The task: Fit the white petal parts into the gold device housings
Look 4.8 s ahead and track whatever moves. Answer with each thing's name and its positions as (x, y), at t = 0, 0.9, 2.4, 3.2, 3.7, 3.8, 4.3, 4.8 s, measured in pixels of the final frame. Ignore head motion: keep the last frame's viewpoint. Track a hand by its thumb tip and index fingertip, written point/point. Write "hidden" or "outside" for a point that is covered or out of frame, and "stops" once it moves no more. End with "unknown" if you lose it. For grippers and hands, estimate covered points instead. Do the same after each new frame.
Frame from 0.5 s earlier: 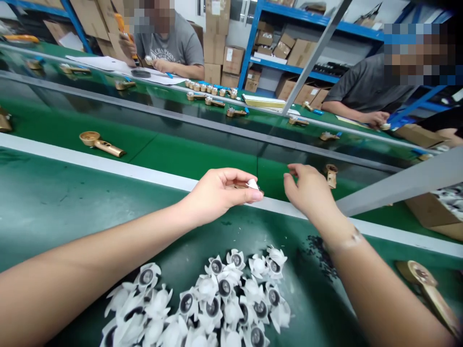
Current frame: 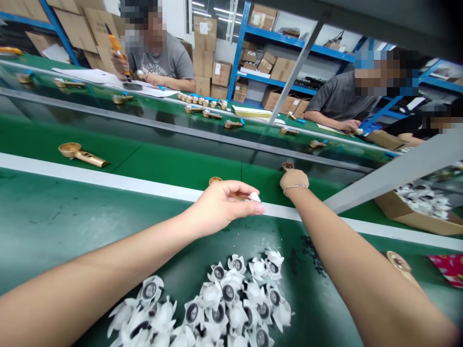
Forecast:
white petal part: (255, 198) (253, 189) (254, 195) (265, 201) (254, 184) (254, 177) hidden hidden
gold device housing: (288, 169) (267, 201) (261, 206) (283, 207) (269, 187) (267, 179) (159, 163) (159, 163)
white petal part: hidden hidden hidden (238, 265) (238, 265) (238, 265) (241, 230) (250, 221)
left hand: (271, 212)/(259, 199) (266, 205)/(258, 187) (269, 211)/(257, 188) (272, 219)/(268, 178) (259, 218)/(249, 196) (256, 247)/(245, 227) (249, 242)/(248, 229) (261, 236)/(255, 225)
right hand: (272, 174)/(279, 172) (271, 221)/(271, 214) (274, 228)/(274, 219) (277, 236)/(278, 232) (272, 194)/(272, 206) (266, 186)/(269, 191) (308, 241)/(303, 239) (294, 227)/(293, 234)

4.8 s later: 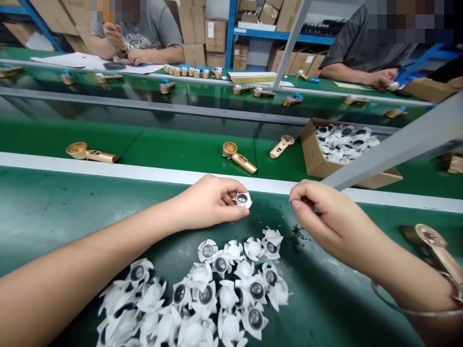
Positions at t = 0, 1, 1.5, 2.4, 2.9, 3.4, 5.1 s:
white petal part: (242, 200) (234, 185) (223, 165) (214, 167) (176, 140) (140, 113) (140, 113)
gold device housing: (282, 146) (282, 146) (247, 137) (228, 168) (150, 121) stops
cardboard box of white parts: (346, 152) (346, 152) (346, 152) (346, 152) (346, 152) (254, 146) outside
left hand: (252, 216)/(248, 203) (248, 202)/(242, 189) (235, 177)/(237, 157) (239, 179)/(223, 153) (207, 146)/(195, 116) (218, 150)/(217, 154) (251, 212)/(254, 206)
right hand: (293, 203)/(292, 211) (257, 178)/(251, 166) (239, 149)/(246, 149) (247, 183)/(232, 160) (224, 131)/(231, 133) (269, 140)/(268, 141) unknown

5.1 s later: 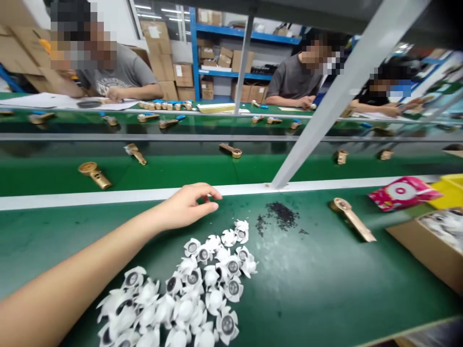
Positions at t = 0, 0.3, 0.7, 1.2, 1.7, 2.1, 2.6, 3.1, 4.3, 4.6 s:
white petal part: (241, 230) (241, 230) (226, 209) (225, 169) (227, 173) (223, 172) (170, 116) (203, 157) hidden hidden
gold device housing: (231, 150) (231, 150) (231, 150) (231, 150) (231, 150) (231, 150) (222, 154) (213, 157) (243, 172) (222, 169)
left hand: (218, 207)/(221, 204) (232, 225)/(255, 238) (227, 212)/(237, 207) (223, 171)/(223, 159) (225, 183)/(225, 161) (224, 176)/(223, 162) (160, 113)/(161, 104) (197, 160)/(205, 150) (172, 246)/(200, 234) (184, 252)/(194, 242)

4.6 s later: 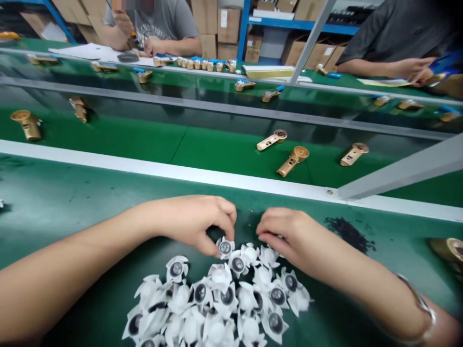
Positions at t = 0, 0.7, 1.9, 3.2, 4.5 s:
white petal part: (225, 248) (238, 211) (228, 171) (245, 200) hidden
gold device housing: (272, 140) (272, 140) (272, 140) (273, 203) (285, 168)
white petal part: (237, 263) (237, 263) (237, 263) (237, 263) (233, 209)
left hand: (219, 255)/(231, 246) (231, 223)/(235, 211) (225, 186)/(228, 160) (248, 223)/(247, 194) (236, 226)/(241, 205)
right hand: (264, 225)/(260, 233) (257, 205)/(257, 213) unknown

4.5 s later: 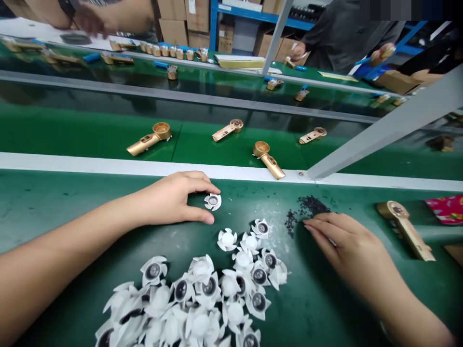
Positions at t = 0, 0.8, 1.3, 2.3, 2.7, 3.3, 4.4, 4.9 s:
white petal part: (213, 201) (221, 212) (222, 208) (167, 135) (96, 77) (167, 129) (169, 140) (225, 139)
gold device housing: (227, 130) (227, 130) (227, 130) (189, 144) (171, 150) (222, 145) (197, 144) (232, 139)
left hand: (215, 217)/(220, 197) (237, 243)/(229, 217) (237, 234)/(230, 214) (178, 138)/(169, 129) (102, 74)/(93, 72) (180, 142)/(179, 125) (179, 142)/(182, 133) (168, 225)/(183, 181)
right hand: (311, 231)/(307, 227) (237, 208)/(235, 219) (244, 212)/(238, 213) (193, 139)/(192, 122) (154, 142)/(156, 136) (203, 155)/(205, 147) (212, 168)/(203, 142) (238, 154)/(245, 137)

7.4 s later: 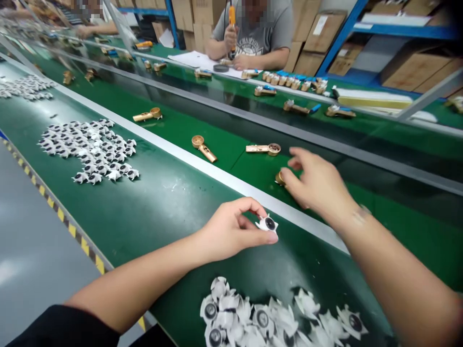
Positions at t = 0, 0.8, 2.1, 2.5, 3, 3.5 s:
white petal part: (268, 225) (266, 243) (272, 249) (279, 264) (357, 209) hidden
gold device housing: (263, 148) (295, 259) (289, 262) (290, 259) (370, 210) (372, 225)
left hand: (278, 247)/(264, 227) (274, 277)/(272, 230) (281, 277)/(274, 244) (284, 290)/(274, 249) (284, 280)/(285, 248) (320, 323)/(330, 311)
right hand: (283, 175)/(283, 161) (291, 277)/(300, 232) (279, 267)/(286, 239) (284, 264)/(285, 236) (335, 213)/(353, 189) outside

